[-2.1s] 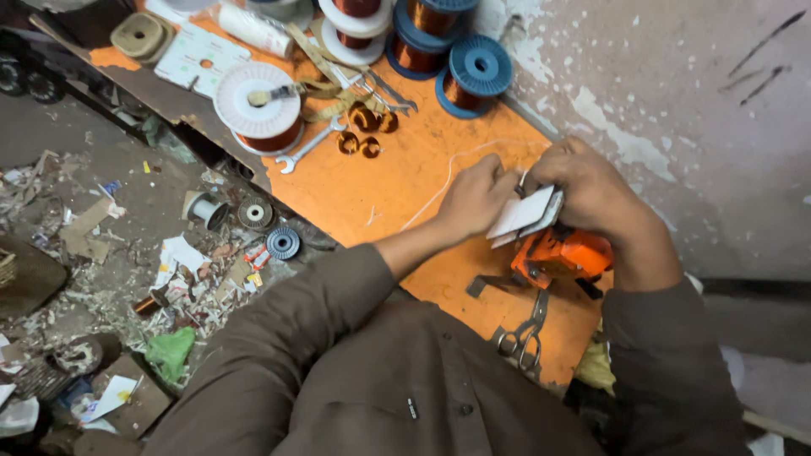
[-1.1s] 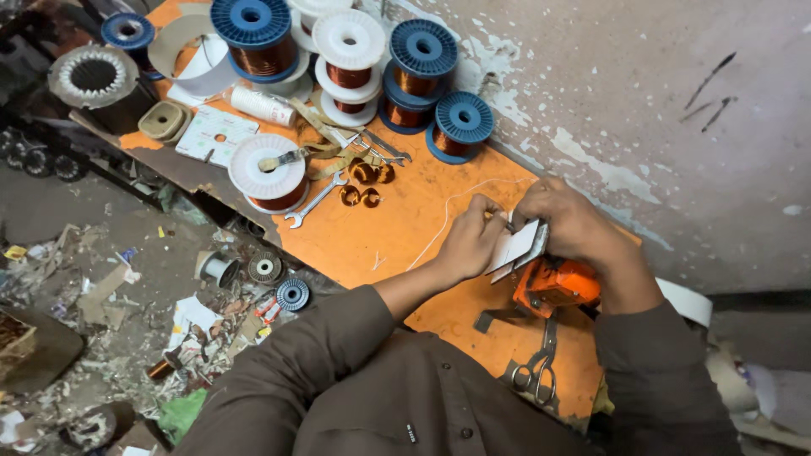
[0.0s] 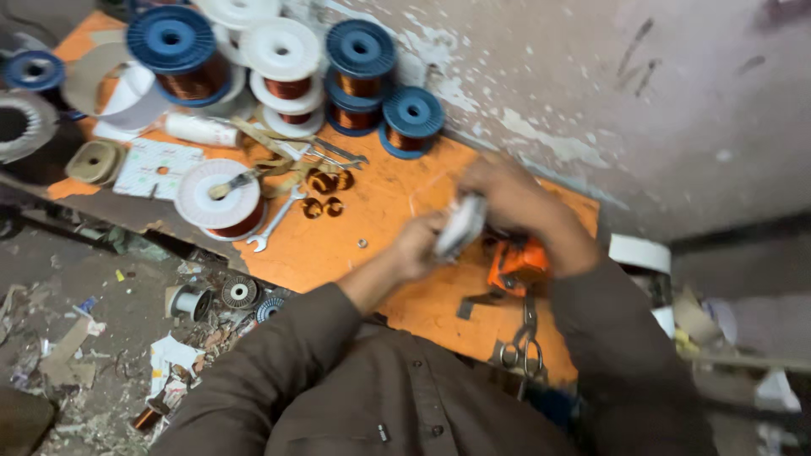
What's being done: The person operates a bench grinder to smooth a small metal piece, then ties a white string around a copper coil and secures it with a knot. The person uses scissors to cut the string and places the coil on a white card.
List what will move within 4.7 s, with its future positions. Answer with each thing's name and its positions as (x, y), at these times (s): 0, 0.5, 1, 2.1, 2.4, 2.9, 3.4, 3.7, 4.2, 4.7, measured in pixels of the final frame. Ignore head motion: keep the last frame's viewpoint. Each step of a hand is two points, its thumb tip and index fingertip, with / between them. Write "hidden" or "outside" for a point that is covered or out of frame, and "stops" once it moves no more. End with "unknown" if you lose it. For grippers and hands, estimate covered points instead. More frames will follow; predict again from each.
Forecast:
plain white square card: (459, 228) (409, 290) (402, 292) (445, 249) stops
green-printed square card: (471, 231) hidden hidden (411, 284) stops
small copper wire coil: hidden hidden hidden (412, 345) (423, 325) (418, 319) (419, 309) (421, 307) stops
left hand: (450, 213)/(466, 215) (393, 288)/(387, 267) (379, 292)/(373, 277) (350, 338)/(381, 301) (402, 326)/(413, 311) (403, 316)/(415, 310) (410, 314)/(409, 280) (414, 311)/(405, 273) (416, 304)/(403, 271) (419, 298)/(404, 268)
right hand: (473, 207)/(460, 201) (421, 305)/(410, 295) (399, 338)/(410, 303) (409, 353)/(415, 339) (433, 334)/(431, 325) (431, 324)/(426, 316) (434, 313)/(422, 306) (434, 310)/(422, 303) stops

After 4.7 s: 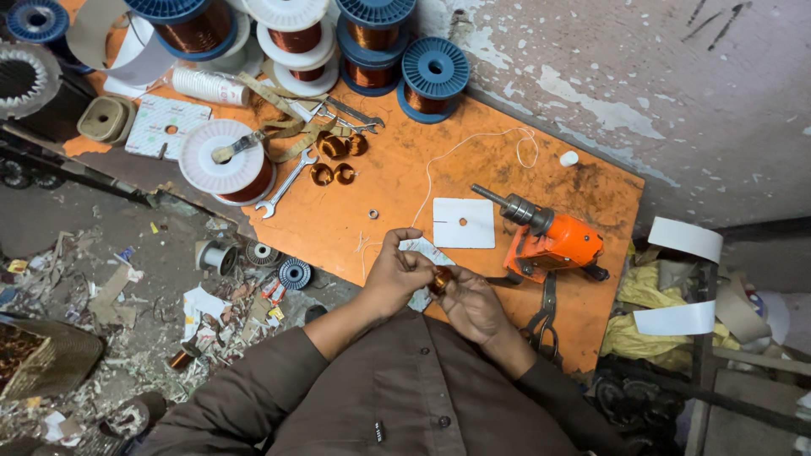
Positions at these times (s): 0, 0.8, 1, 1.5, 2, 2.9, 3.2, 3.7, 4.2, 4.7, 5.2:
small copper wire coil: (440, 279) (430, 276) (429, 276) (421, 277) (415, 277) (410, 278) (413, 278) (416, 278) (418, 279) (431, 269) (428, 269)
left hand: (433, 271)/(419, 238) (421, 268)/(405, 253) (414, 269)/(398, 255) (411, 278)/(390, 258) (404, 271)/(386, 252) (398, 269)/(390, 250) (400, 272)/(392, 253) (403, 267)/(396, 250) (410, 272)/(398, 252) (414, 284)/(405, 256) (415, 275)/(412, 261)
right hand: (451, 283)/(440, 272) (435, 284)/(430, 272) (435, 284)/(428, 275) (430, 284)/(420, 274) (419, 285)/(413, 276) (414, 290)/(411, 277) (415, 294)/(413, 282) (420, 290)/(418, 279) (421, 292)/(419, 280) (433, 280)/(433, 270) (427, 283)/(431, 274)

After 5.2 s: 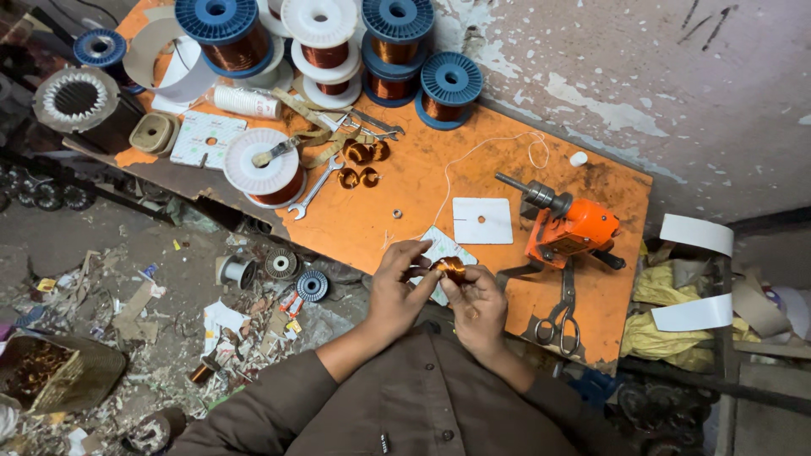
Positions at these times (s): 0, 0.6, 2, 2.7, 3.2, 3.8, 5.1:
small copper wire coil: (449, 269) (451, 266) (457, 268) (458, 269) (457, 269) (465, 263) (457, 270)
left hand: (436, 274)/(433, 260) (436, 273)/(432, 254) (439, 274)/(436, 261) (438, 282)/(434, 273) (436, 272)/(438, 263) (438, 277)/(440, 275) (444, 277)/(441, 265)
right hand: (448, 282)/(451, 274) (448, 281)/(450, 271) (451, 282)/(458, 270) (454, 283)/(462, 270) (459, 283)/(463, 269) (466, 277)/(468, 263) (462, 281)/(459, 269)

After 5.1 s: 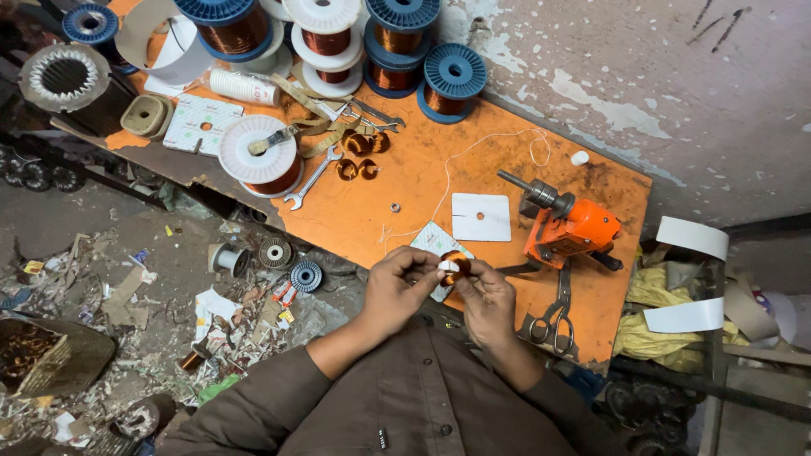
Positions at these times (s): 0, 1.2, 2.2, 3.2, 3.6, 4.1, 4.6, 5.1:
small copper wire coil: (454, 266) (455, 264) (423, 285) (352, 264) (377, 252) (389, 260) (400, 259) (406, 251)
long white string: (452, 160) (452, 160) (452, 160) (449, 159) (480, 186) (485, 181) stops
small round coil core: (447, 274) (416, 258) (437, 264) stops
left hand: (441, 273)/(438, 261) (409, 254)/(410, 257) (413, 288)/(415, 280) (344, 264)/(346, 257) (371, 253)/(370, 246) (386, 254)/(384, 249) (389, 254)/(394, 245) (393, 260)/(386, 240)
right hand: (458, 277)/(455, 264) (462, 270)/(458, 266) (430, 290)/(417, 289) (407, 244)/(406, 240) (420, 262)/(421, 258) (405, 265)/(409, 260) (402, 255)/(399, 258) (402, 250)/(401, 258)

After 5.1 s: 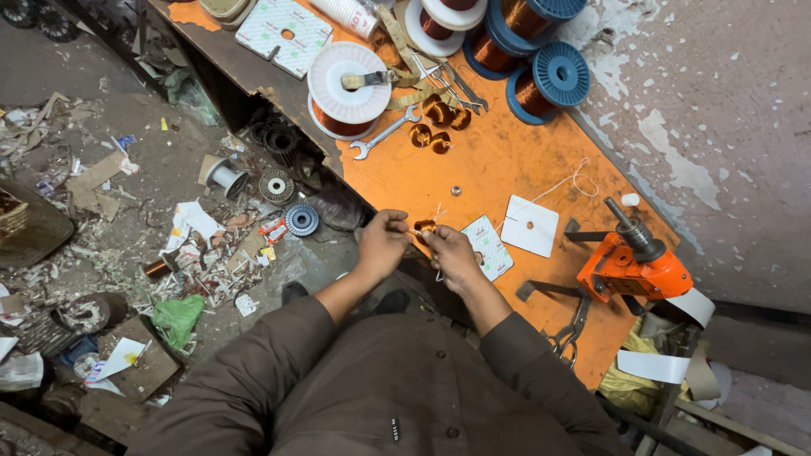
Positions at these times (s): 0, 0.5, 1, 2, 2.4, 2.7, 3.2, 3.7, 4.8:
long white string: (546, 193) (546, 192) (545, 192) (543, 192) (535, 195) stops
left hand: (409, 234)/(408, 212) (413, 236)/(410, 231) (411, 238)/(404, 233) (411, 240)/(412, 228) (417, 243)/(418, 232) (414, 242)/(416, 231) (405, 247)/(415, 232) (402, 244)/(400, 238) (398, 209)/(398, 215)
right hand: (421, 228)/(417, 234) (417, 226)/(419, 225) (417, 237)/(418, 228) (409, 249)/(408, 243) (417, 238)/(424, 231) (421, 237)/(424, 235) (416, 238)/(412, 242) (419, 241)/(422, 241) (425, 228)/(422, 237)

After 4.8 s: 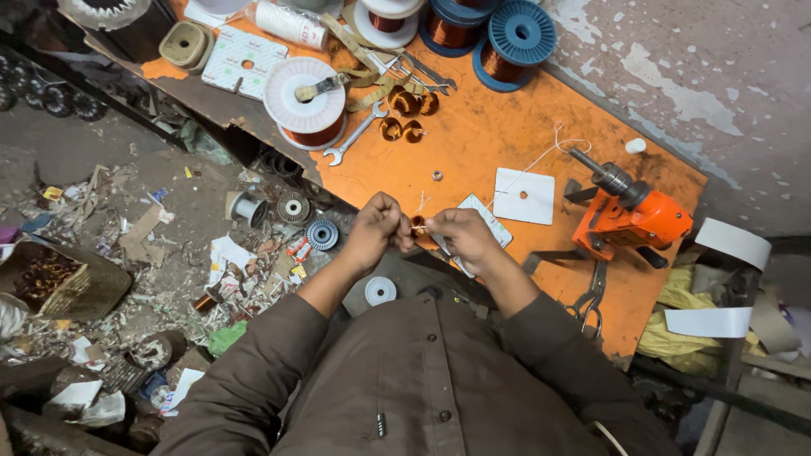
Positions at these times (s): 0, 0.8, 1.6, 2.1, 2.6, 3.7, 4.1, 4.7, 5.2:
small copper wire coil: (418, 225) (436, 236) (410, 215) (399, 220) (402, 222) (410, 222) (410, 223) (416, 227) (421, 228)
long white string: (530, 167) (524, 183) (515, 191) (511, 194) (514, 193) (520, 190) stops
left hand: (399, 206)/(400, 212) (410, 228)/(417, 226) (389, 212)/(390, 215) (386, 234)/(384, 222) (391, 237)/(392, 218) (415, 222)/(402, 183) (414, 219)/(402, 185) (416, 219)/(411, 184) (418, 206)/(404, 176)
right hand: (430, 219)/(429, 229) (483, 213)/(472, 236) (436, 212)/(431, 229) (417, 202)/(413, 221) (412, 229)/(415, 204) (428, 224)/(427, 220) (424, 220)/(432, 216) (420, 216)/(428, 209) (426, 209)/(434, 203)

